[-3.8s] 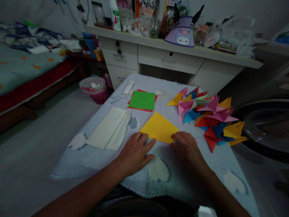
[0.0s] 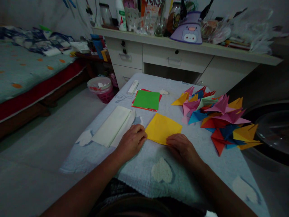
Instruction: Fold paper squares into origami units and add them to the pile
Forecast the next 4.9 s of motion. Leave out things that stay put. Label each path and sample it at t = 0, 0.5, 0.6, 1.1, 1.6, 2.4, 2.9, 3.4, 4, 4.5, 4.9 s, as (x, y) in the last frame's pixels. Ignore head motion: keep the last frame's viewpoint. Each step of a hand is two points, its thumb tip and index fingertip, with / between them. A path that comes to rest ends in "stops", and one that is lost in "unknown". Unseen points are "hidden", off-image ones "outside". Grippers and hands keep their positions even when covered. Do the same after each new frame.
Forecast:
left hand: (145, 138)/(147, 139) (145, 137)/(146, 138) (145, 137)/(146, 138) (143, 139)/(145, 136) (144, 138)/(145, 138) (153, 154)/(157, 145) (154, 156)/(155, 143) (155, 157)/(155, 143) (153, 158)/(155, 145) (154, 157)/(157, 144) (159, 157)/(161, 141)
right hand: (170, 146)/(165, 144) (171, 140)/(171, 143) (171, 139)/(172, 143) (171, 138)/(173, 143) (171, 139)/(172, 142) (170, 138)/(172, 142) (171, 138)/(172, 140) (171, 139)/(172, 139) (172, 139)/(174, 144) (174, 137)/(176, 142) (173, 137)/(176, 141)

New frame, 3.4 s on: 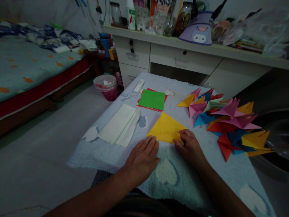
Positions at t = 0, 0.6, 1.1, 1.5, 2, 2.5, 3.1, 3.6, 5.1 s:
left hand: (159, 157)/(160, 144) (157, 158)/(160, 145) (158, 158)/(161, 145) (163, 158)/(166, 142) (163, 158)/(166, 143) (162, 156)/(165, 142) (161, 156)/(164, 144) (162, 156)/(165, 144) (162, 157)/(166, 142)
right hand: (175, 140)/(177, 141) (177, 140)/(179, 146) (179, 139)/(181, 144) (178, 139)/(181, 143) (179, 140)/(182, 144) (180, 141)/(180, 141) (178, 145)/(178, 146) (178, 141)/(179, 145) (178, 139)/(181, 144)

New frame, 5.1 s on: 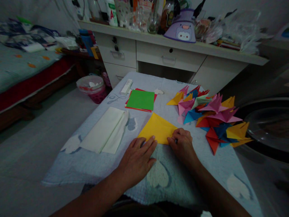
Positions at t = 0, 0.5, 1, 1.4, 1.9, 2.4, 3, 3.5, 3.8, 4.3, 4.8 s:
left hand: (154, 159)/(157, 143) (154, 158)/(157, 143) (155, 158)/(158, 144) (152, 158)/(152, 143) (146, 159)/(145, 145) (145, 158)/(140, 144) (143, 157)/(139, 144) (139, 159)/(137, 152) (149, 167)/(149, 167) (134, 145)/(140, 137) (135, 142)/(139, 138)
right hand: (169, 138)/(172, 143) (170, 138)/(173, 139) (166, 144)/(161, 142) (161, 154)/(152, 142) (158, 154)/(155, 142) (165, 156)/(164, 144) (173, 157)/(173, 147) (178, 154)/(176, 151) (170, 140)/(171, 130) (166, 139)/(169, 133) (167, 138)/(170, 140)

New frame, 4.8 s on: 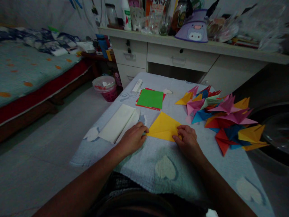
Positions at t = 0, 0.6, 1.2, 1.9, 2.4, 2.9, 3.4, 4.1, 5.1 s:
left hand: (144, 137)/(148, 134) (146, 136)/(149, 134) (166, 141)/(169, 141) (148, 139)/(156, 140) (159, 151)/(164, 145) (155, 144)/(156, 144) (152, 139)/(153, 139) (149, 137)/(149, 136) (148, 135)/(148, 136)
right hand: (175, 136)/(177, 138) (175, 136)/(177, 137) (175, 143)/(175, 137) (186, 142)/(179, 139) (176, 145)/(172, 144) (172, 146)/(167, 145) (172, 141)/(169, 141) (172, 136)/(175, 142) (171, 135)/(176, 140)

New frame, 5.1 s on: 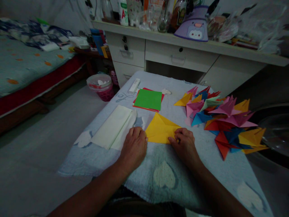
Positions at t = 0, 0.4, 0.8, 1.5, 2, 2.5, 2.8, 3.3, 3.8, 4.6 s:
left hand: (146, 139)/(146, 139) (146, 139)/(147, 138) (161, 158)/(167, 150) (160, 160)/(165, 145) (159, 159)/(164, 145) (159, 159)/(164, 145) stops
right hand: (170, 138)/(175, 143) (170, 137)/(175, 143) (170, 138)/(175, 143) (170, 137)/(174, 143) (172, 142)/(172, 143) (173, 139)/(174, 144) (173, 139)/(175, 142) (173, 138)/(175, 142) (171, 144)/(165, 140) (167, 149)/(160, 141)

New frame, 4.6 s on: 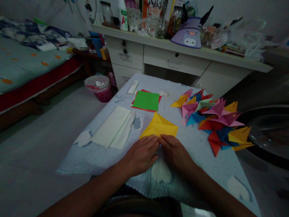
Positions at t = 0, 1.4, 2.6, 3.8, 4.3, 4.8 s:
left hand: (157, 155)/(161, 142) (139, 141)/(141, 140) (136, 136)/(141, 133) (140, 137)/(139, 139) (139, 137)/(138, 140) (152, 159)/(151, 142)
right hand: (164, 147)/(157, 140) (154, 153)/(149, 141) (149, 153)/(143, 139) (151, 152)/(144, 139) (150, 152)/(143, 138) (158, 148)/(154, 139)

